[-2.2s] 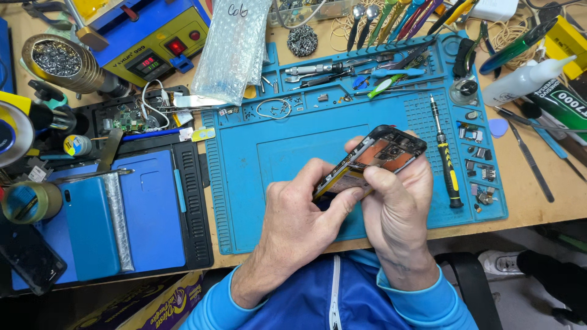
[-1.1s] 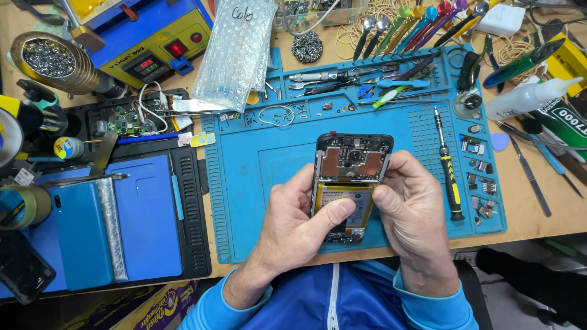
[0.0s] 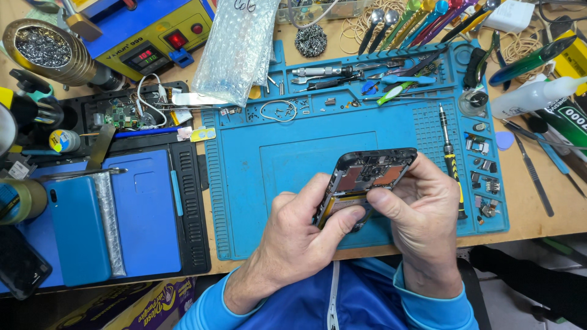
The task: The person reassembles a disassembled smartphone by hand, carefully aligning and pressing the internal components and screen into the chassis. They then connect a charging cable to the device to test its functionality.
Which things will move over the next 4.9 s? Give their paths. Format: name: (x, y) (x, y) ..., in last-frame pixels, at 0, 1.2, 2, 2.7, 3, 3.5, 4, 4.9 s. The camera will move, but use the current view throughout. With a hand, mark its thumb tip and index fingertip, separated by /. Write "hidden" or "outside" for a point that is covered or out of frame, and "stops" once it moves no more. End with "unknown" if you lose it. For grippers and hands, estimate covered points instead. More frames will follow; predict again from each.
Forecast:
black smartphone without back cover: (359, 186) (297, 194) (307, 194) (305, 192) (304, 193) (304, 192) (308, 192) (309, 192)
left hand: (361, 216)/(350, 205) (304, 207)/(299, 187) (297, 194)/(304, 172) (293, 196)/(305, 179) (293, 196)/(308, 174) (293, 197)/(305, 184) (301, 193)/(306, 175) (300, 195)/(307, 168)
right hand: (372, 197)/(380, 171) (315, 214)/(321, 180) (343, 206)/(337, 200) (330, 208)/(333, 220) (331, 208)/(331, 219) (335, 210)/(336, 223) (337, 209)/(338, 220) (340, 209)/(340, 221)

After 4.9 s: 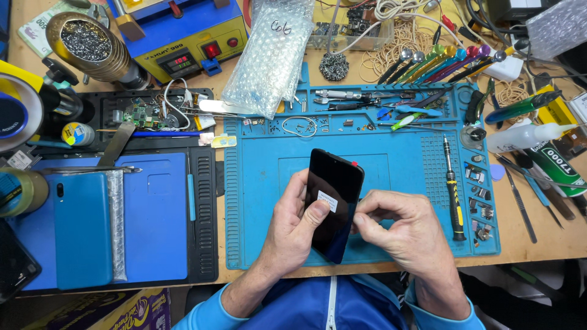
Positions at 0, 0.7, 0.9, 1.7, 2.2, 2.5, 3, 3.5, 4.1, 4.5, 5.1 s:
black smartphone without back cover: (332, 204) (334, 204) (334, 204) (335, 205) (335, 204) (335, 204) (334, 204) (334, 204) (326, 202) (309, 265) (296, 245)
left hand: (327, 206)/(331, 181) (328, 206)/(332, 182) (329, 206)/(333, 181) (329, 206)/(333, 182) (330, 205)/(333, 182) (329, 205)/(332, 182) (329, 205)/(332, 180) (329, 205)/(332, 180) (328, 219)/(326, 187) (318, 273)/(320, 262) (319, 262)/(312, 255)
right hand: (358, 222)/(359, 234) (360, 222)/(360, 234) (361, 222)/(360, 234) (360, 222)/(359, 234) (361, 222)/(360, 234) (361, 222)/(360, 234) (362, 222)/(361, 234) (361, 222)/(360, 234) (345, 229)/(348, 224) (346, 271)/(329, 262) (346, 260)/(338, 256)

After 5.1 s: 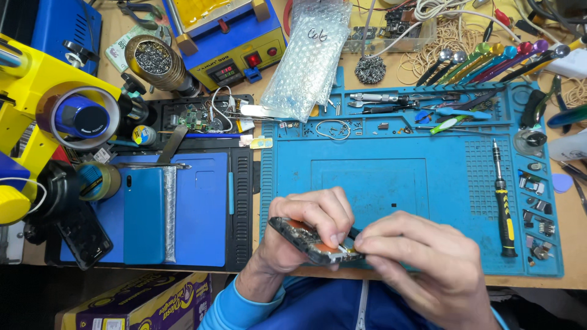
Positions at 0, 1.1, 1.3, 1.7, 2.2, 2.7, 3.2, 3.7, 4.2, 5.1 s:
black smartphone without back cover: (321, 243) (334, 220) (335, 219) (336, 218) (344, 217) (345, 213) (339, 211) stops
left hand: (341, 259)/(335, 253) (353, 243)/(348, 227) (353, 242)/(349, 226) (357, 244)/(352, 227) (367, 242)/(360, 232) (370, 237)/(363, 228) (369, 238)/(357, 226) (356, 238)/(353, 222) (354, 231)/(349, 213) (355, 233)/(352, 217)
right hand: (370, 262)/(362, 257) (365, 244)/(357, 238) (365, 242)/(357, 237) (367, 242)/(358, 238) (376, 242)/(367, 235) (376, 237)/(368, 229) (374, 236)/(367, 230) (368, 236)/(361, 233) (368, 231)/(360, 225) (367, 231)/(364, 231)

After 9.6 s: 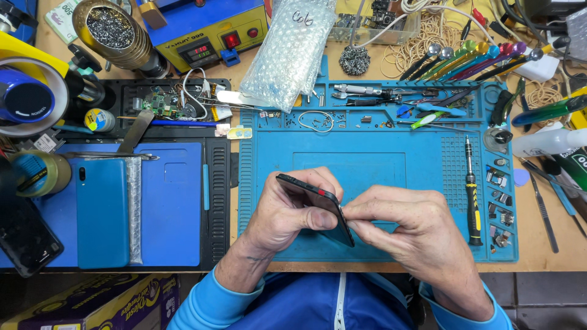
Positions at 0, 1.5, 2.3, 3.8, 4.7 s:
black smartphone without back cover: (317, 205) (316, 205) (293, 273) (315, 268) (330, 194)
left hand: (337, 227)/(333, 211) (333, 232)/(328, 215) (291, 281)/(293, 302) (288, 315)/(295, 329) (329, 238)/(321, 182)
right hand: (349, 226)/(345, 223) (347, 229)/(341, 226) (351, 245)/(314, 228) (363, 236)/(348, 239) (363, 241)/(361, 212)

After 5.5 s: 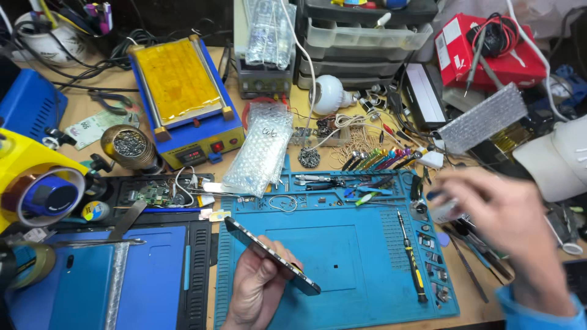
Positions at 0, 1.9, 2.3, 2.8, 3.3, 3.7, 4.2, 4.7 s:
black smartphone without back cover: (272, 256) (248, 241) (258, 244) (251, 244) (248, 246) (257, 250) (259, 249) (291, 239)
left hand: (273, 266)/(276, 266) (244, 245)/(245, 229) (256, 252)/(256, 236) (251, 252)/(250, 236) (247, 255)/(248, 240) (256, 258)/(253, 254) (261, 257)/(262, 248) (288, 246)/(293, 237)
right hand: (443, 194)/(430, 188) (559, 81)/(542, 80) (496, 131)/(474, 130) (432, 171)/(414, 166) (499, 145)/(476, 145) (552, 173)/(536, 172) (460, 243)/(467, 221) (512, 289)/(497, 266)

